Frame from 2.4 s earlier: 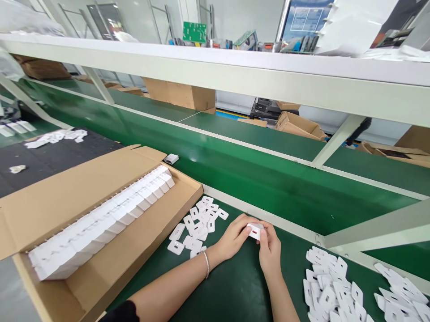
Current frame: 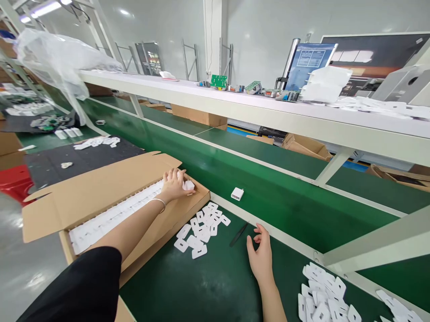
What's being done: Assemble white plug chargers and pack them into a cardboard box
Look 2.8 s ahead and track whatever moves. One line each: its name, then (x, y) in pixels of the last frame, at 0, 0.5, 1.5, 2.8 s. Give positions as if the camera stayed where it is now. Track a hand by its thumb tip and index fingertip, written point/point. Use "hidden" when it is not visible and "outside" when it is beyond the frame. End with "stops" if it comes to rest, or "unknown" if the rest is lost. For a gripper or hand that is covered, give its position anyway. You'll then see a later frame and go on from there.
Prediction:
white plug charger: (189, 186) (189, 188) (184, 181) (181, 180)
left hand: (194, 190)/(184, 172) (189, 191)/(191, 181) (188, 182)/(173, 171) (182, 186)/(173, 176)

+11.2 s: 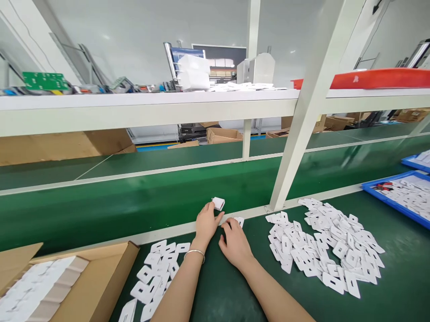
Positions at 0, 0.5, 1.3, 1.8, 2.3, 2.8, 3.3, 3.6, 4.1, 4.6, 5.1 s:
white plug charger: (218, 204) (224, 197) (195, 213) (189, 205) (184, 214) (200, 213) (204, 213) (208, 216) (209, 217) (208, 219) (215, 217)
white slotted cover plate: (237, 221) (237, 219) (235, 215) (203, 211) (201, 227) (201, 224) (202, 218) (205, 221) (208, 221) (206, 225) (214, 223)
white slotted cover plate: hidden hidden (235, 222) (227, 228) (227, 228) (227, 228) (227, 228) (227, 228) hidden hidden hidden
left hand: (220, 210)/(216, 207) (221, 195)/(224, 194) (170, 201)/(203, 203) (163, 202)/(191, 189) (155, 209)/(186, 199) (182, 212)/(204, 201) (192, 214)/(204, 199) (192, 213)/(209, 201) (195, 215)/(214, 202) (197, 220)/(215, 206) (208, 221)/(220, 200)
right hand: (225, 235)/(221, 229) (236, 228)/(230, 225) (234, 217)/(235, 212) (199, 219)/(212, 201) (196, 237)/(206, 221) (201, 232)/(204, 221) (199, 233)/(202, 231) (220, 208)/(217, 196) (217, 208)/(204, 207) (213, 212)/(206, 207) (215, 210)/(212, 210)

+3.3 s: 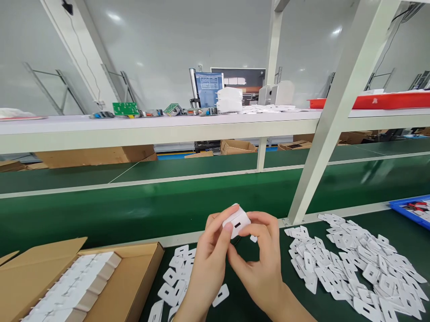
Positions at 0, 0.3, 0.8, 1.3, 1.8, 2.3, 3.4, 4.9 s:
white plug charger: (236, 221) (239, 224) (241, 225) (240, 226) (246, 225) (243, 230) (245, 224) (239, 234)
white slotted cover plate: (237, 224) (239, 227) (242, 228) (241, 231) (246, 231) (244, 237) (246, 227) (239, 241)
left hand: (229, 220)/(235, 208) (230, 219)/(239, 209) (232, 221)/(244, 211) (233, 226)/(248, 215) (242, 228)/(250, 209) (244, 233)/(251, 222) (239, 226)/(243, 208) (231, 233)/(247, 227)
right hand: (235, 238)/(240, 236) (253, 217)/(248, 205) (251, 216)/(236, 215) (248, 220)/(238, 215) (249, 218)/(242, 219) (255, 219)/(241, 219) (258, 210)/(240, 220) (240, 231)/(233, 224)

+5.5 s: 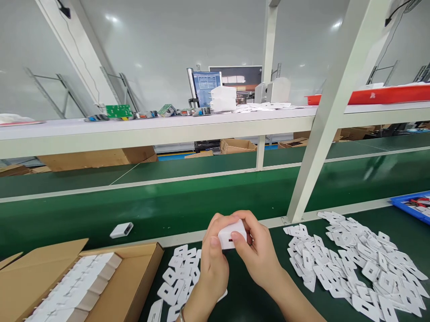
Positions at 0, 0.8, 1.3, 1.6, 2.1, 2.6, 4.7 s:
white plug charger: (232, 234) (234, 236) (231, 235) (231, 226) (241, 222) (249, 236) outside
white slotted cover plate: (232, 239) (234, 245) (230, 247) (232, 232) (248, 230) (257, 243) hidden
left hand: (214, 233)/(238, 223) (224, 233)/(241, 226) (212, 217)/(233, 208) (220, 207)/(243, 216) (237, 214)/(234, 202) (239, 221)/(244, 216) outside
right hand: (230, 229)/(228, 225) (235, 232)/(229, 231) (239, 236)/(229, 223) (237, 221)/(226, 215) (258, 227)/(251, 214) (276, 268)/(258, 227) unknown

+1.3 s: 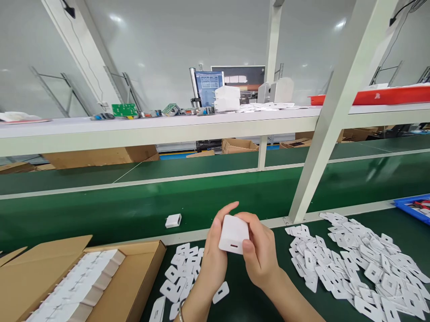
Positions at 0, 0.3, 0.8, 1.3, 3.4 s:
white plug charger: (234, 234) (234, 226) (243, 222) (251, 235) outside
white slotted cover plate: (233, 246) (234, 231) (250, 229) (260, 243) hidden
left hand: (215, 216)/(236, 208) (223, 207)/(245, 216) (240, 214)/(237, 202) (242, 220)/(246, 215) outside
right hand: (243, 236)/(232, 223) (240, 221)/(229, 215) (261, 227)/(254, 214) (279, 267)/(261, 226) unknown

